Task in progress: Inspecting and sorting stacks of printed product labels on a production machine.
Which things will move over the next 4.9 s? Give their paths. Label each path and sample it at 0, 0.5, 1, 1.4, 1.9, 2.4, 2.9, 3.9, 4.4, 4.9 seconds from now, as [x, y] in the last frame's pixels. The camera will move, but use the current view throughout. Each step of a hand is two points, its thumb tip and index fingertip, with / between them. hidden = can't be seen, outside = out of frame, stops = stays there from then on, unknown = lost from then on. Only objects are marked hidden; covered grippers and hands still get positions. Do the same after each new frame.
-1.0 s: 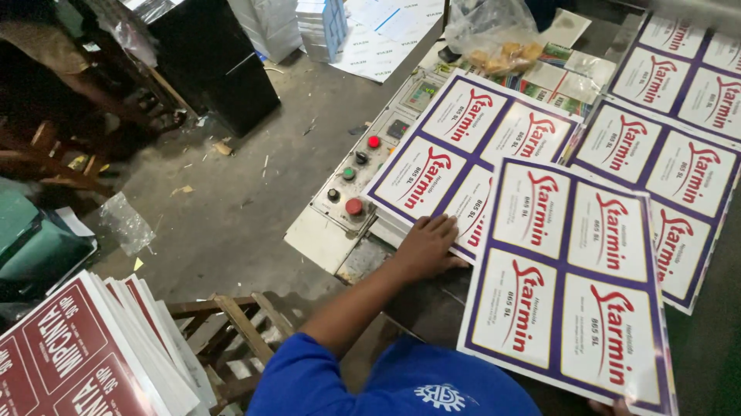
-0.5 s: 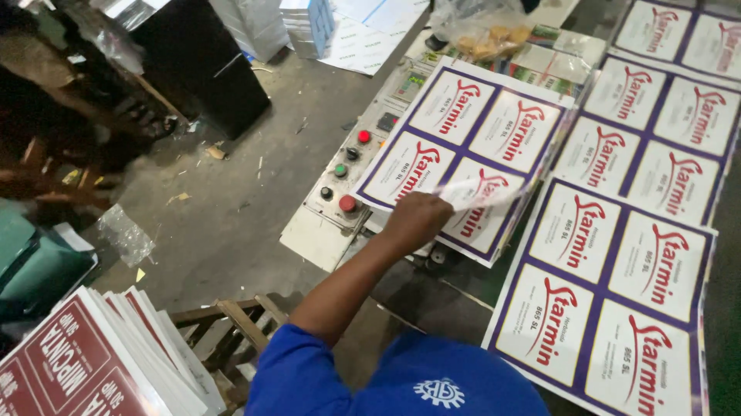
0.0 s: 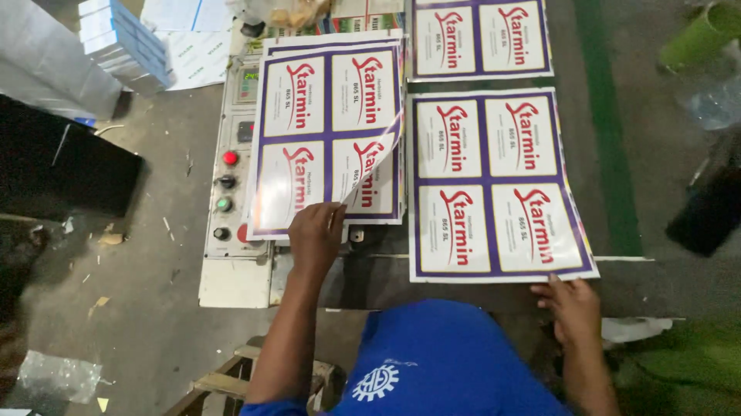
purple Starmin label sheet: [498, 185] [506, 39] [506, 39] [506, 39] [506, 39] [506, 39] [506, 39] hidden hidden hidden
purple Starmin label sheet: [328, 139] [348, 155] [420, 190] [479, 190] [521, 183] [508, 169] [504, 41] stops
purple Starmin label sheet: hidden hidden [323, 135] [323, 135] [333, 131] [341, 140] [328, 141] [492, 185] [519, 190] [503, 154]
purple Starmin label sheet: hidden hidden hidden hidden hidden hidden [356, 178] [356, 178] [332, 133] [333, 139]
left hand: [342, 208]/[337, 208] [374, 236]/[372, 227] [442, 265]/[437, 247] [367, 237]/[351, 212] [341, 218]/[338, 215] [335, 217]/[329, 216] [318, 203]/[313, 202] [357, 236]/[349, 210] [341, 211]/[334, 211] [318, 201]/[314, 197]
right hand: [553, 276]/[550, 269] [515, 253]/[513, 245] [476, 257]/[470, 255] [540, 262]/[534, 257] [569, 277]/[565, 271] [543, 253]/[540, 247] [521, 254]/[521, 243] [547, 271]/[541, 266] [565, 283]/[561, 278] [542, 246]/[538, 241]

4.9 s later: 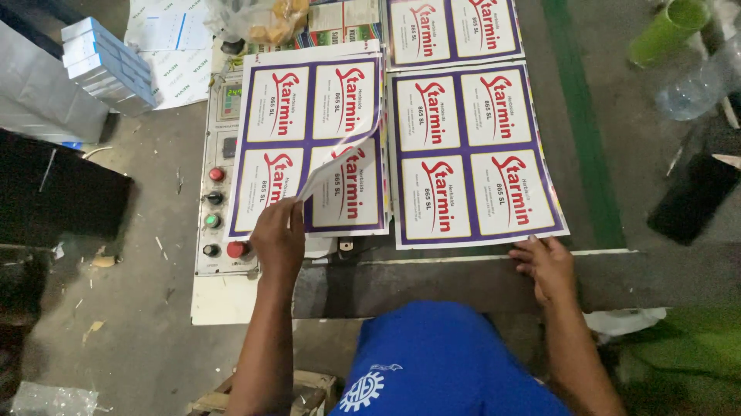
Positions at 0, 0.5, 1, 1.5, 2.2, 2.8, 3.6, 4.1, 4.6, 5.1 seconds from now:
purple Starmin label sheet: [471, 155] [412, 33] [412, 33] [412, 33] [412, 33] [412, 33] [412, 33] hidden hidden hidden
purple Starmin label sheet: [307, 146] [353, 181] [421, 187] [481, 191] [464, 161] [449, 33] stops
purple Starmin label sheet: hidden [271, 148] [271, 148] [290, 135] [290, 156] [349, 201] [483, 211] [493, 209] [482, 161] [476, 117]
purple Starmin label sheet: hidden hidden hidden hidden hidden [236, 173] [236, 173] [257, 185] [315, 179] [376, 193]
left hand: [301, 206]/[298, 203] [411, 262]/[407, 251] [356, 250]/[347, 228] [322, 221]/[319, 214] [324, 223]/[318, 220] [420, 276]/[417, 263] [358, 254]/[351, 233] [325, 225]/[321, 222] [332, 225]/[328, 222] [407, 253]/[406, 244]
right hand: [533, 240]/[529, 235] [445, 257]/[438, 246] [504, 261]/[499, 256] [554, 281]/[550, 275] [529, 242]/[526, 238] [432, 263]/[426, 259] [547, 287]/[544, 280] [557, 291]/[554, 285] [525, 233]/[521, 230] [457, 254]/[450, 239]

